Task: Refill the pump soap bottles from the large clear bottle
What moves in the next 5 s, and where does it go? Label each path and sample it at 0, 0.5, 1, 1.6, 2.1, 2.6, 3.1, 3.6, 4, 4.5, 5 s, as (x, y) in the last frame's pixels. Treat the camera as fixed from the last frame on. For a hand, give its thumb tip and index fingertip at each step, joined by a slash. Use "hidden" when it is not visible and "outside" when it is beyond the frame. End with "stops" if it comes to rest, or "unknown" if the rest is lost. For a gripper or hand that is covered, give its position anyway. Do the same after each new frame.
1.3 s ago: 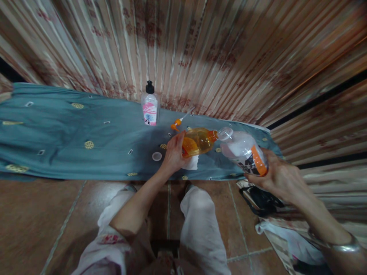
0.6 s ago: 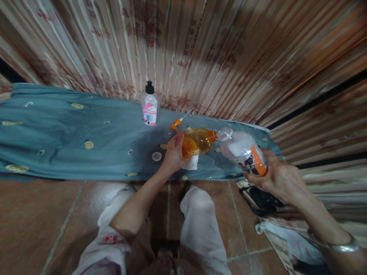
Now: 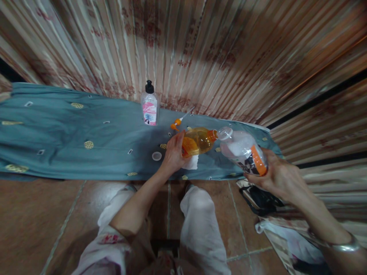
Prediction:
large clear bottle with orange label: (244, 151) (244, 152) (244, 152) (244, 151) (244, 151) (244, 151) (243, 151) (238, 152) (230, 154) (226, 145) (223, 147)
right hand: (247, 171)/(257, 151) (248, 171)/(257, 151) (248, 170)/(257, 150) (248, 171)/(259, 150) (248, 170)/(257, 149) (247, 170)/(256, 150) (247, 170)/(258, 150) (238, 170)/(248, 153) (222, 169)/(235, 157) (211, 153)/(221, 150) (206, 155)/(219, 150)

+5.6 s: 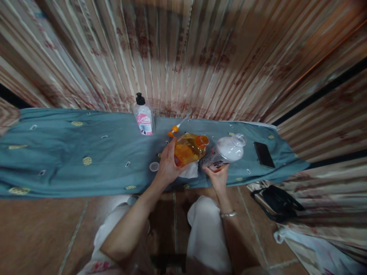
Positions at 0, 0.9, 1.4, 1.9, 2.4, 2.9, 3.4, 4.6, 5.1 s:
large clear bottle with orange label: (223, 154) (224, 161) (228, 163) (239, 162) (241, 161) (243, 161) (244, 161) (247, 158) (249, 158)
right hand: (203, 167)/(219, 160) (215, 181)/(226, 170) (225, 182)/(238, 166) (240, 182)/(249, 164) (241, 183)/(254, 163) (243, 182)/(255, 164) (243, 182)/(257, 164) (250, 179)/(261, 164) (252, 179)/(262, 163)

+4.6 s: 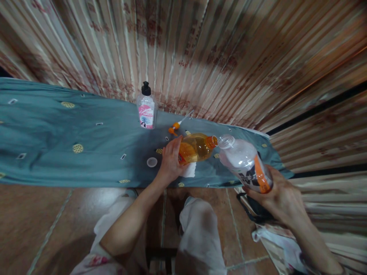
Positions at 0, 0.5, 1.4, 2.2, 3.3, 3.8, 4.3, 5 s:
right hand: (246, 184)/(257, 171) (248, 184)/(258, 169) (249, 184)/(261, 168) stops

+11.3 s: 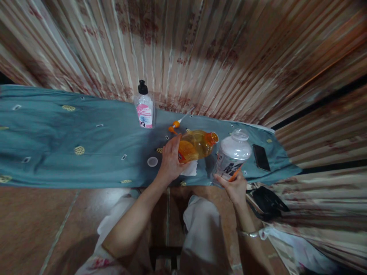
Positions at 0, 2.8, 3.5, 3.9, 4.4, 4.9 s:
orange soap bottle: (194, 146) (178, 140) (187, 152) (187, 152) (181, 138) (181, 137)
large clear bottle with orange label: (231, 158) (224, 192) (212, 209) (219, 202) (235, 154) (224, 146)
left hand: (191, 159)/(181, 135) (184, 160)/(166, 132) (237, 264)/(207, 184) (256, 253)/(212, 184) (190, 159)/(159, 127) (188, 152)/(170, 125)
right hand: (215, 174)/(226, 169) (199, 224)/(204, 208) (189, 264)/(197, 212) (235, 225)/(209, 210) (256, 170)/(233, 162) (242, 157)/(228, 153)

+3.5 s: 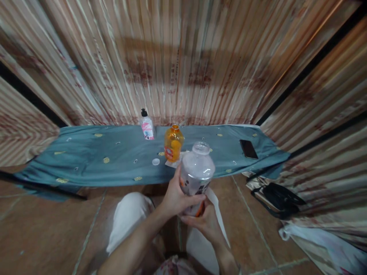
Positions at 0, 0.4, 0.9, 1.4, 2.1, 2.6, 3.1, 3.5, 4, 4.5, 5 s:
orange soap bottle: (173, 144) (173, 144) (173, 140) (175, 141) (180, 143) stops
large clear bottle with orange label: (196, 179) (199, 173) (211, 143) (207, 142) (215, 150) (217, 149) (218, 149) (221, 148) (223, 148) (218, 146) (217, 142)
left hand: (206, 200)/(189, 162) (214, 189)/(191, 160) (182, 154)/(157, 135) (182, 151)/(166, 133) (184, 155)/(172, 136) stops
right hand: (184, 218)/(190, 189) (217, 192)/(199, 187) (226, 151)/(212, 150) (222, 147)/(212, 147) (231, 155)/(223, 153) (236, 153)/(228, 151) (238, 157)/(231, 149) (242, 154)/(235, 148) (248, 152)/(237, 148) (238, 153)/(232, 148) (238, 146)/(231, 143)

